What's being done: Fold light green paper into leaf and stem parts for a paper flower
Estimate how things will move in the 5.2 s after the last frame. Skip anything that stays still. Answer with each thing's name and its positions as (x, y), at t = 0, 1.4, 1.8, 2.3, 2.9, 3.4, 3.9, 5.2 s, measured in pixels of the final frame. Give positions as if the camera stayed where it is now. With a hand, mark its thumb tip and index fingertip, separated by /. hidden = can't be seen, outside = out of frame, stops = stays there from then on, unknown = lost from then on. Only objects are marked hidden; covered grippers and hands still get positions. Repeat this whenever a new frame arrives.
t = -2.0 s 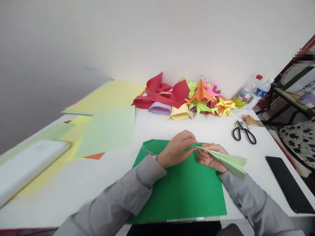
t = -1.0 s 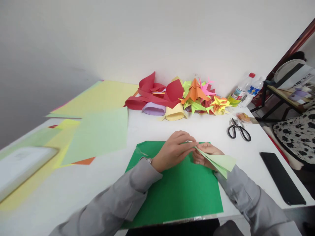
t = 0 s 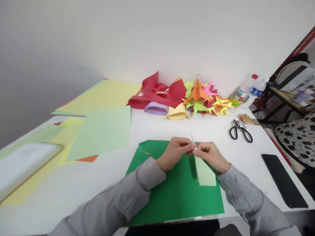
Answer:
light green folded paper: (203, 167) (197, 163) (197, 161) (199, 158) (197, 153) (198, 157) (197, 156) (202, 147)
left hand: (199, 145)/(192, 154) (192, 136)/(192, 142) (197, 142)/(191, 150) (198, 142)/(192, 150) (200, 144)/(193, 152) (199, 149)/(194, 156) (197, 147)/(191, 155) (199, 148)/(194, 157)
right hand: (192, 151)/(200, 157) (190, 151)/(198, 159) (190, 151)/(198, 159) (193, 149)/(199, 156) (198, 144)/(200, 151) (197, 144)/(201, 147) (196, 146)/(199, 147) (203, 137)/(205, 141)

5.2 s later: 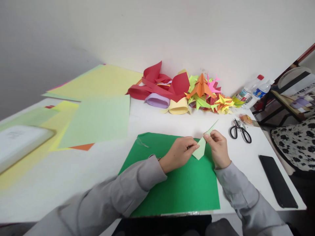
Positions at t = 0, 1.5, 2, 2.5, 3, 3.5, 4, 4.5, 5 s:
light green folded paper: (202, 144) (200, 156) (201, 139) (194, 144) (192, 145) (193, 146) (193, 143) (197, 138) (209, 142)
left hand: (199, 145)/(193, 154) (196, 137)/(194, 137) (190, 128)/(189, 128) (190, 134)/(192, 134) (192, 142)/(193, 144) (190, 142)/(196, 145) (190, 142)/(200, 134) (185, 135)/(193, 130) (198, 143)/(203, 138)
right hand: (204, 135)/(206, 139) (196, 143)/(198, 148) (209, 132)/(198, 136) (196, 144)/(194, 139) (196, 144)/(194, 140) (197, 145)/(195, 141) (198, 143)/(198, 143) (208, 138)/(209, 140) (205, 147)/(203, 142)

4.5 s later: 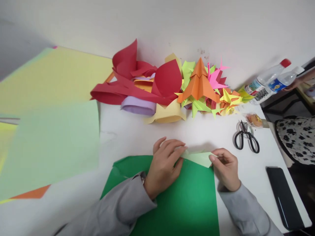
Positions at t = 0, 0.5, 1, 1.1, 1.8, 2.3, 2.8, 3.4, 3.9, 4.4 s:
light green folded paper: (196, 158) (210, 164) (215, 160) (215, 157) (209, 147) (211, 149) (219, 154) (220, 158) (218, 159) (215, 159)
left hand: (180, 154)/(190, 148) (197, 169)/(204, 156) (198, 168)/(201, 149) (196, 166)/(203, 155) (192, 161)/(201, 156) (196, 163)/(201, 157) (194, 165)/(203, 160) (194, 163)/(198, 162) (195, 164)/(198, 157) (197, 167)/(202, 158)
right hand: (210, 157)/(211, 158) (205, 173)/(203, 163) (204, 162)/(203, 165) (206, 159)/(206, 164) (197, 160)/(204, 159) (204, 156)/(212, 159) (203, 164)/(204, 153) (204, 163)/(206, 155) unknown

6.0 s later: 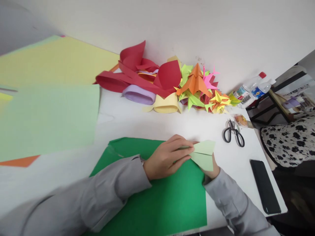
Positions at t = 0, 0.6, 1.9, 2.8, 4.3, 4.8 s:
light green folded paper: (201, 153) (192, 143) (190, 152) stops
left hand: (189, 156)/(197, 153) (183, 142)/(186, 143) (187, 158)/(185, 160) (192, 156)/(190, 160) (190, 154)/(190, 156) (190, 155)/(189, 157)
right hand: (192, 147)/(188, 146) (204, 144)/(202, 133) (194, 162)/(192, 159) (196, 158)/(195, 160) (196, 154)/(195, 158) (196, 154)/(195, 158)

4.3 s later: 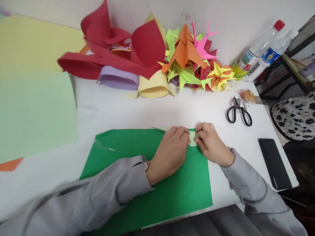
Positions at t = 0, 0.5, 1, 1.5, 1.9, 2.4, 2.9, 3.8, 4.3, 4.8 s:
left hand: (189, 140)/(190, 141) (190, 140)/(189, 143) (182, 142)/(191, 143) (183, 146)/(190, 145) (184, 146)/(190, 144) (187, 147)/(189, 145) (188, 148)/(190, 145) (182, 140)/(186, 142) (181, 142)/(188, 138) (179, 140)/(187, 139)
right hand: (197, 139)/(196, 143) (196, 139)/(195, 143) (196, 140)/(196, 143) (199, 138)/(198, 137) (194, 139)/(197, 135) (199, 140)/(196, 132) (194, 140)/(195, 131) (195, 143)/(192, 132) (191, 146)/(187, 140) (190, 150)/(186, 137)

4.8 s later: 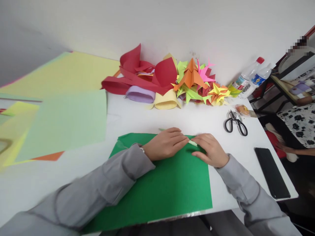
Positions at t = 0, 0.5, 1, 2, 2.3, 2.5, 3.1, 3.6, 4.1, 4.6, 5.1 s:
light green folded paper: (190, 142) (190, 148) (188, 154) (184, 160) (185, 160) (187, 157) (189, 155) stops
left hand: (183, 144)/(190, 143) (191, 144)/(194, 142) (192, 146)/(192, 152) (193, 153)/(192, 156) (194, 151)/(191, 157) (192, 148)/(192, 154) (191, 148)/(193, 154) (191, 150)/(193, 156) (191, 150)/(193, 155) (193, 152)/(193, 155) (192, 149)/(192, 155)
right hand: (192, 153)/(189, 142) (198, 145)/(194, 142) (198, 147)/(195, 146) (198, 153)/(192, 154) (197, 154)/(191, 154) (194, 154)/(193, 145) (197, 149)/(195, 149) (194, 152)/(194, 151) (194, 152)/(194, 150) stops

